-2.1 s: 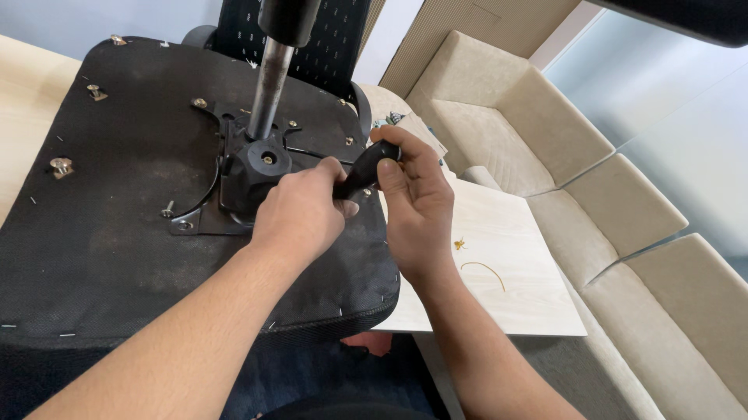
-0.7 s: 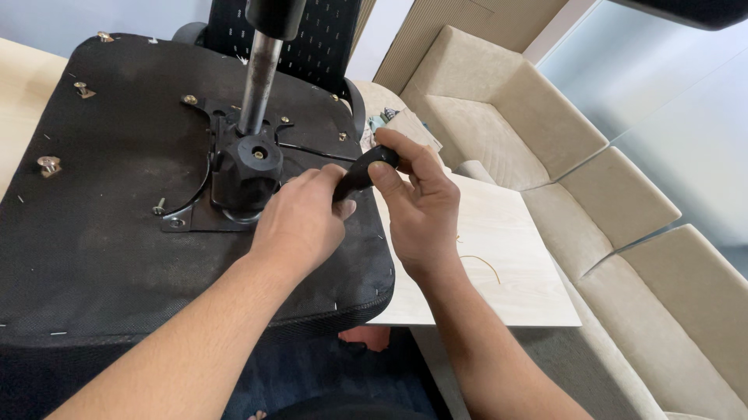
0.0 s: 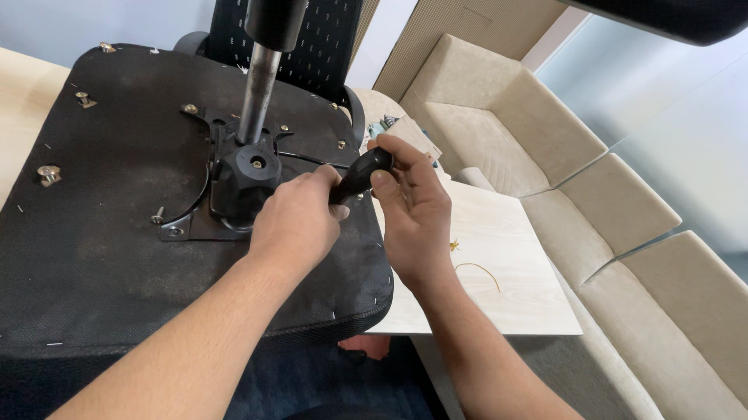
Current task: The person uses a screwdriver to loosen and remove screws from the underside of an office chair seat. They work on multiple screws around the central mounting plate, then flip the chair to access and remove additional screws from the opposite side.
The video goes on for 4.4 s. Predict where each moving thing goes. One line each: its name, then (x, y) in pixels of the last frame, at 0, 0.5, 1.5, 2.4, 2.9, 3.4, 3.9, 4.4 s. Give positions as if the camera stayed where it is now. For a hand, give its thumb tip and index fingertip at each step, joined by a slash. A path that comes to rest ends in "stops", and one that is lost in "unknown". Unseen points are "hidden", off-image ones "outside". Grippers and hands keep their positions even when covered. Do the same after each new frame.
left hand: (345, 208)/(334, 189) (346, 208)/(335, 190) (348, 207)/(342, 192) (341, 208)/(337, 188) (329, 207)/(340, 174) (352, 218)/(323, 193) (353, 215)/(329, 183) (350, 211)/(338, 184)
right hand: (377, 175)/(381, 143) (379, 174)/(379, 146) (385, 174)/(388, 141) (381, 170)/(377, 143) (395, 167)/(394, 139) (353, 178)/(361, 133) (351, 167)/(351, 140) (360, 161)/(356, 133)

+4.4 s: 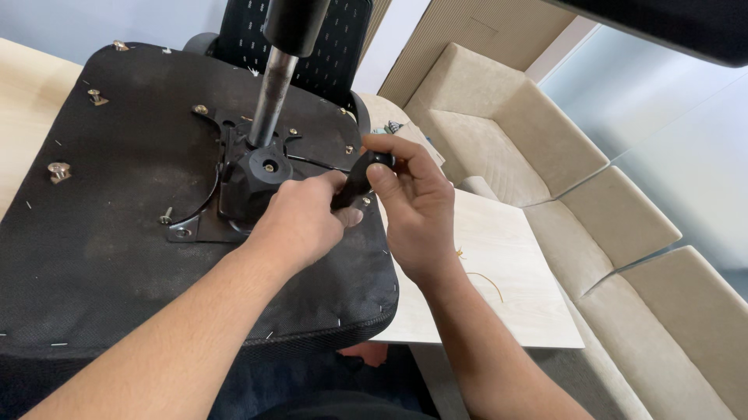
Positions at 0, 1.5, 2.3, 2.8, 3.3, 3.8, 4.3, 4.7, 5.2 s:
left hand: (358, 218)/(346, 191) (358, 214)/(348, 195) (363, 217)/(341, 195) (361, 219)/(339, 194) (358, 221)/(339, 195) (357, 223)/(342, 195) (357, 227)/(328, 200) (348, 211)/(342, 192) (354, 219)/(339, 193)
right hand: (371, 169)/(368, 142) (390, 176)/(391, 144) (372, 177)/(374, 141) (368, 178)/(370, 142) (373, 182)/(374, 147) (370, 186)/(370, 153) (371, 183)/(374, 144) (370, 175)/(373, 143) (361, 176)/(363, 143)

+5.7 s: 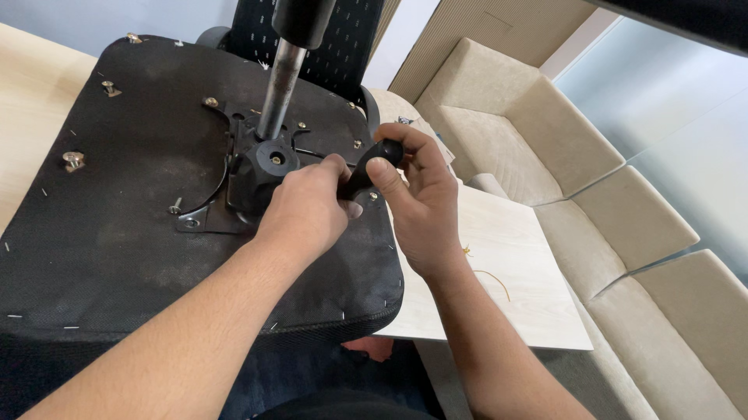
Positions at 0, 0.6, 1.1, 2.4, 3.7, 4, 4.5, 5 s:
left hand: (355, 209)/(344, 180) (352, 208)/(340, 178) (351, 205)/(337, 182) (365, 205)/(353, 185) (365, 215)/(344, 186) (373, 215)/(347, 189) (371, 216)/(343, 190) (363, 211)/(343, 189)
right hand: (372, 163)/(379, 133) (369, 170)/(377, 135) (370, 167)/(379, 131) (397, 166)/(400, 132) (379, 181)/(383, 150) (380, 180)/(390, 142) (380, 171)/(391, 133) (381, 168)/(374, 132)

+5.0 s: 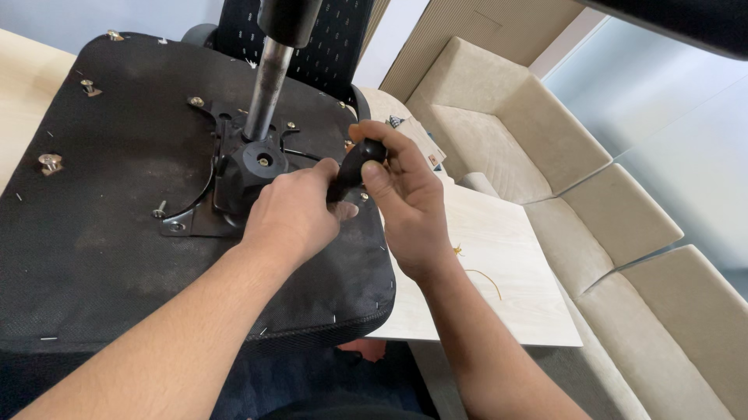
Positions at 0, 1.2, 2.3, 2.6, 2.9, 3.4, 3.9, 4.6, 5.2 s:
left hand: (353, 212)/(332, 190) (352, 216)/(329, 190) (356, 217)/(328, 188) (354, 211)/(339, 191) (354, 220)/(335, 190) (356, 219)/(335, 188) (355, 208)/(336, 183) (348, 201)/(329, 176) (344, 199)/(341, 183)
right hand: (370, 168)/(363, 131) (365, 174)/(366, 138) (366, 179)/(375, 143) (381, 176)/(383, 144) (371, 178)/(377, 148) (373, 183)/(377, 151) (376, 165)/(375, 140) (376, 150)/(366, 109) (385, 143)/(380, 118)

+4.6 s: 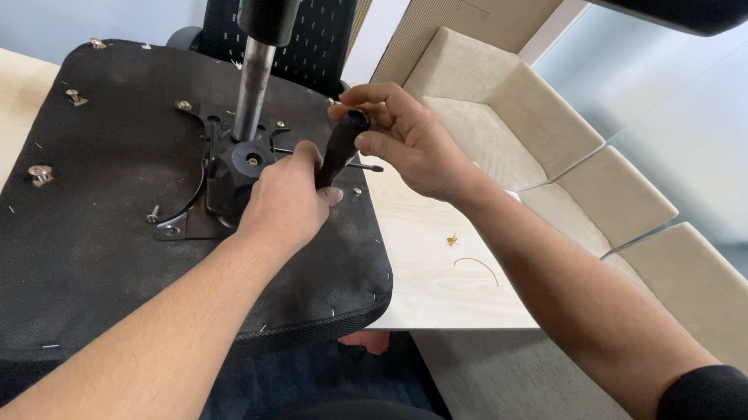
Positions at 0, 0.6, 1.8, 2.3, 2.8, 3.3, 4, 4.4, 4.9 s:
black-handled screwdriver: (334, 157) (344, 161) (342, 170) (346, 172) (345, 170) (335, 164) (363, 171) (377, 189) (391, 186)
left hand: (337, 193)/(317, 168) (333, 190)/(330, 175) (345, 197)/(328, 173) (346, 199)/(337, 174) (341, 199)/(334, 178) (340, 196)/(319, 177) (290, 228)/(302, 208) (297, 226)/(295, 223) (305, 217)/(286, 232)
right hand: (360, 139)/(347, 98) (369, 131)/(364, 107) (372, 138)/(362, 120) (370, 144)/(367, 120) (371, 146)/(370, 115) (357, 152)/(354, 110) (400, 149)/(394, 124) (420, 167)/(421, 144) (437, 162)/(444, 137)

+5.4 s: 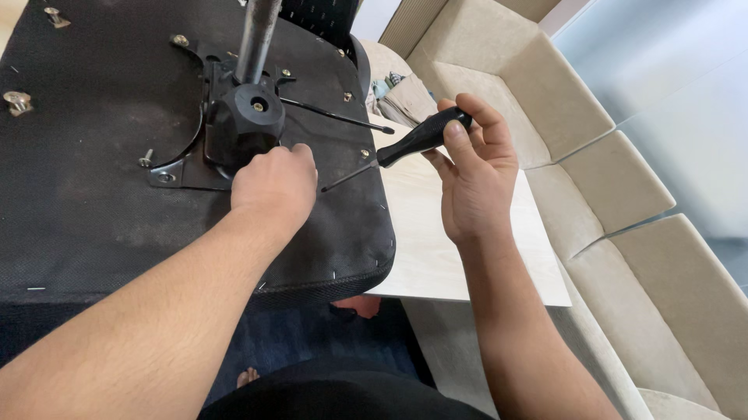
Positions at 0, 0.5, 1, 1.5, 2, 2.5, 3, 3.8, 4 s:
black-handled screwdriver: (401, 148) (392, 160) (376, 184) (387, 289) (366, 254) (378, 211) (412, 264) (404, 383) (398, 383)
black office chair seat with gas lift: (201, 124) (201, 124) (201, 124) (201, 124) (201, 123) (198, 106) (214, 131) (253, 148) (263, 146)
left hand: (301, 171)/(291, 168) (235, 173)/(217, 169) (130, 140)/(126, 142) (68, 163)/outside (76, 172)/outside (122, 195)/(12, 223) (214, 241)/(135, 282) (81, 99)/(41, 119) (94, 107)/(67, 122)
right hand: (453, 126)/(459, 101) (454, 132)/(458, 115) (438, 161)/(433, 148) (374, 214)/(382, 218) (340, 289)/(352, 213) (368, 240)/(364, 181) (383, 224)/(389, 192) (378, 297)/(403, 286) (375, 297)/(395, 283)

